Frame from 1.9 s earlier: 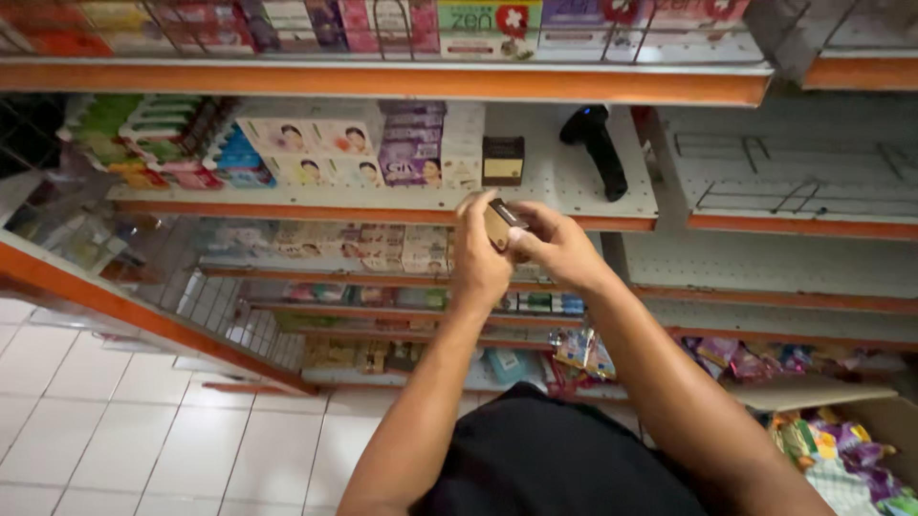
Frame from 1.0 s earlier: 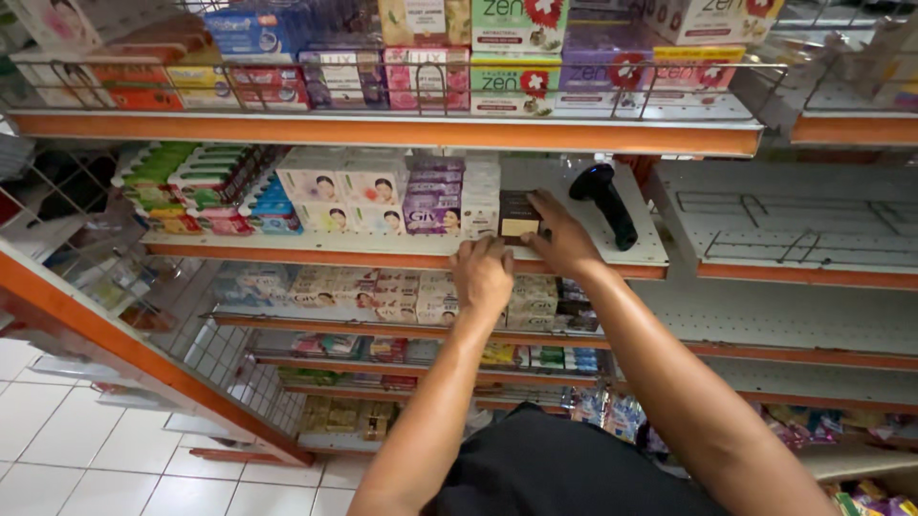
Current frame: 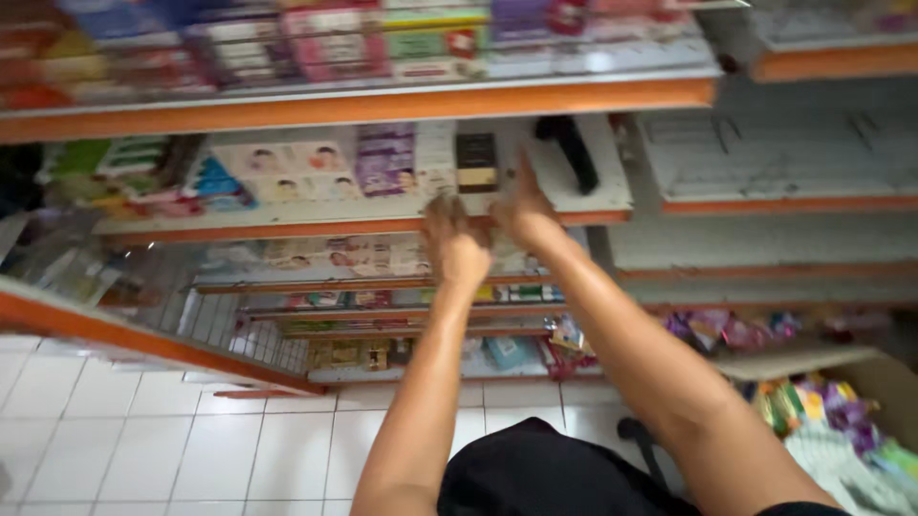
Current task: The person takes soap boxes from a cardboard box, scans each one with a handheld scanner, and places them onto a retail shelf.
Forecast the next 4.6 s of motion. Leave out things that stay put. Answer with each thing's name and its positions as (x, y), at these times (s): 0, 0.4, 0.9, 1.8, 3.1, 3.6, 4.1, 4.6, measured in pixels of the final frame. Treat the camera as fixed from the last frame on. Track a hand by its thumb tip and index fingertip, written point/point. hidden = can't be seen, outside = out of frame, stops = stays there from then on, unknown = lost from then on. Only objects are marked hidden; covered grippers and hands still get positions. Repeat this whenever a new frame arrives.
brown soap box with cream label: hidden hidden hidden hidden (827, 486) outside (876, 497) (873, 488)
green and white checked cloth: (839, 470) (839, 470) (839, 470) outside (856, 491) outside outside outside
left hand: (480, 224)/(452, 197) (644, 377)/(639, 354) (750, 514)/(740, 496) (719, 481)/(713, 469) (826, 453)/(833, 475) (851, 476)/(868, 495) (861, 459)/(885, 487) (885, 504)/(876, 490)
right hand: (486, 204)/(519, 144) (693, 439)/(689, 433) outside outside (878, 494)/(855, 471) outside outside outside/(895, 515)

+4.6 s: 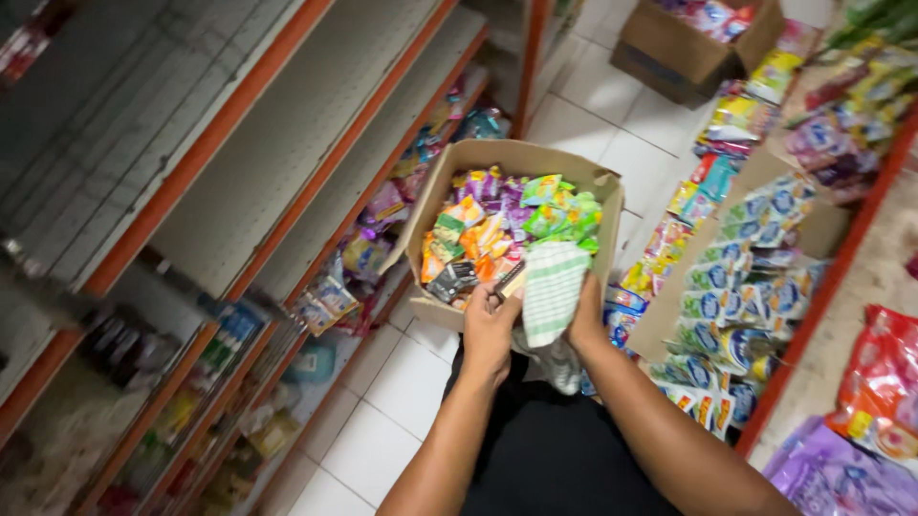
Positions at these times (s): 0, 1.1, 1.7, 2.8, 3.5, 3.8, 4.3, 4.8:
brown soap box with cream label: (508, 282) (290, 414) outside outside outside outside outside outside
green and white checked cloth: (554, 297) (516, 273) stops
left hand: (519, 289)/(513, 278) (329, 410)/(301, 377) outside outside outside outside outside outside
right hand: (561, 268)/(551, 256) (349, 385)/(334, 357) outside outside outside outside outside outside

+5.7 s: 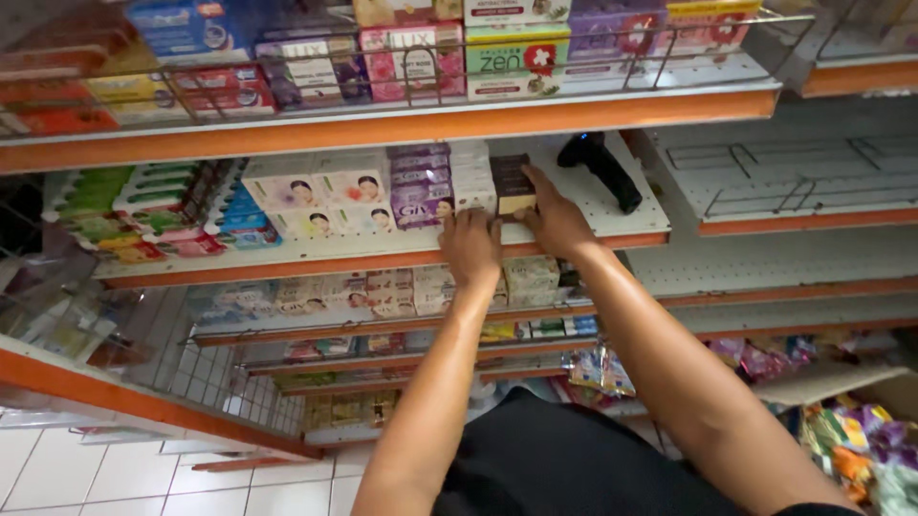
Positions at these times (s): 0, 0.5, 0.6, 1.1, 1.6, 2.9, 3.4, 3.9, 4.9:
brown soap box with cream label: hidden hidden hidden hidden hidden outside (884, 515) (734, 490) (674, 509)
green and white checked cloth: outside outside outside outside outside (896, 493) (854, 470) (758, 451) (834, 483)
left hand: (498, 219)/(485, 213) (518, 300)/(515, 300) (552, 344)/(549, 345) (726, 496)/(721, 495) (796, 454)/(789, 456) outside outside/(880, 508) (749, 500)/(735, 460) (654, 482)/(652, 464)
right hand: (518, 212)/(531, 160) (569, 304)/(573, 287) (594, 358)/(593, 353) outside outside outside/(908, 490) outside/(900, 483) (793, 501)/(752, 456) unknown

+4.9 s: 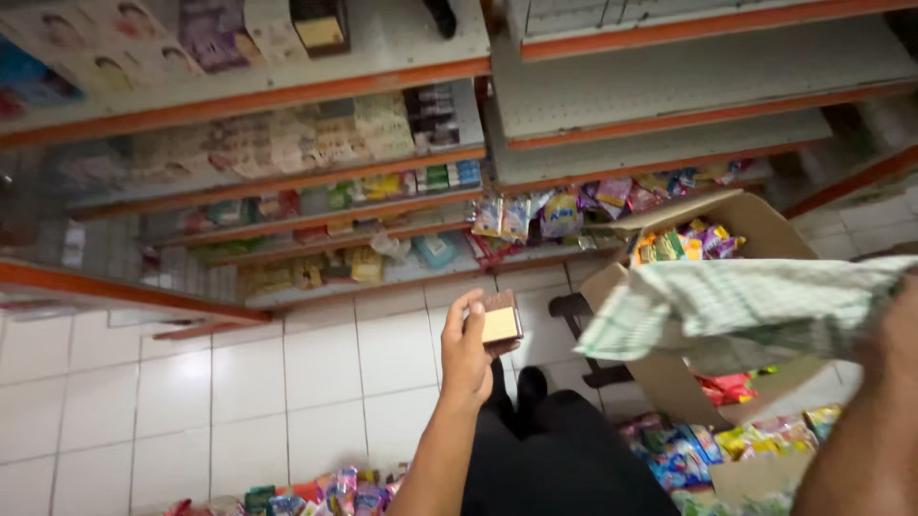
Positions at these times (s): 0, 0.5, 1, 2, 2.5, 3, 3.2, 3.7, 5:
brown soap box with cream label: (496, 322) (521, 296) (402, 264) (256, 210) (238, 201) (245, 204) (244, 201) (265, 154) outside
green and white checked cloth: (671, 294) (701, 303) stops
black handheld barcode scanner: (440, 13) (440, 13) (440, 13) (410, 112) (328, 197) (323, 206) (315, 191) outside outside
left hand: (478, 302)/(484, 288) (510, 281)/(507, 264) (383, 237)/(397, 227) (223, 168)/(257, 184) (189, 182)/(234, 172) (203, 181)/(243, 181) (208, 177)/(239, 174) (224, 145)/(234, 130) (243, 6)/outside

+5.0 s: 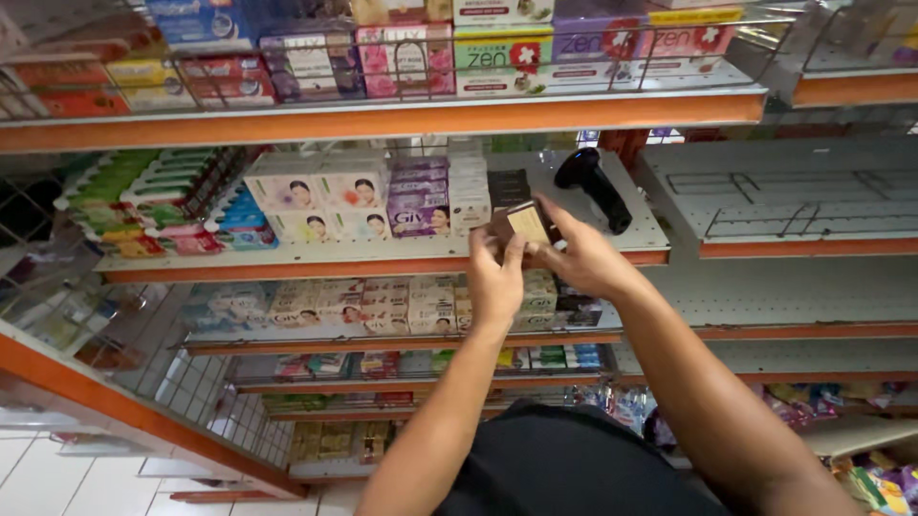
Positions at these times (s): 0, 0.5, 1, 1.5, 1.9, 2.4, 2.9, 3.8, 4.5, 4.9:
left hand: (521, 236)/(505, 226) (503, 238)/(494, 227) (498, 239)/(492, 242) (520, 289)/(512, 287) (611, 434)/(601, 440) outside outside outside outside outside
right hand: (541, 239)/(541, 199) (532, 232)/(536, 196) (527, 240)/(528, 212) (551, 308)/(560, 289) (706, 498)/(702, 496) outside outside outside outside outside

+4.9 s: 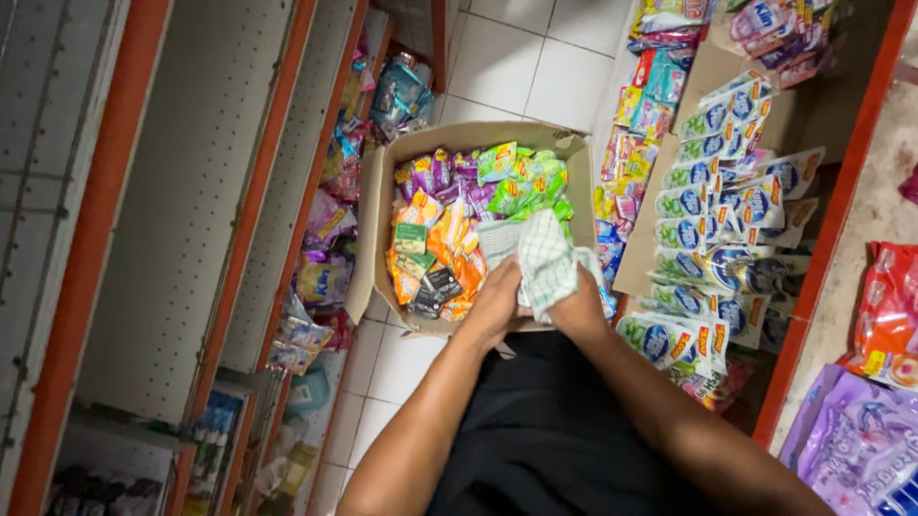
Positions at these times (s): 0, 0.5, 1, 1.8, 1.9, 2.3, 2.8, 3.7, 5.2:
peach and white soap box: (524, 259) (528, 261) (545, 266) (549, 235) (544, 234) (514, 262) (517, 317) outside outside
green and white checked cloth: (548, 262) (548, 252) (578, 247) (585, 203) (606, 175) (530, 201) (530, 201) (530, 201) hidden
left hand: (522, 260)/(540, 253) (542, 262)/(547, 243) (544, 277)/(545, 248) (534, 227)/(545, 213) (534, 231)/(536, 209) (506, 273)/(498, 248) (489, 337)/(495, 312) outside outside
right hand: (537, 285)/(543, 259) (564, 262)/(563, 246) (554, 266)/(558, 239) (555, 220)/(568, 185) (592, 185)/(596, 157) (590, 246)/(582, 234) (547, 315)/(517, 278) outside outside

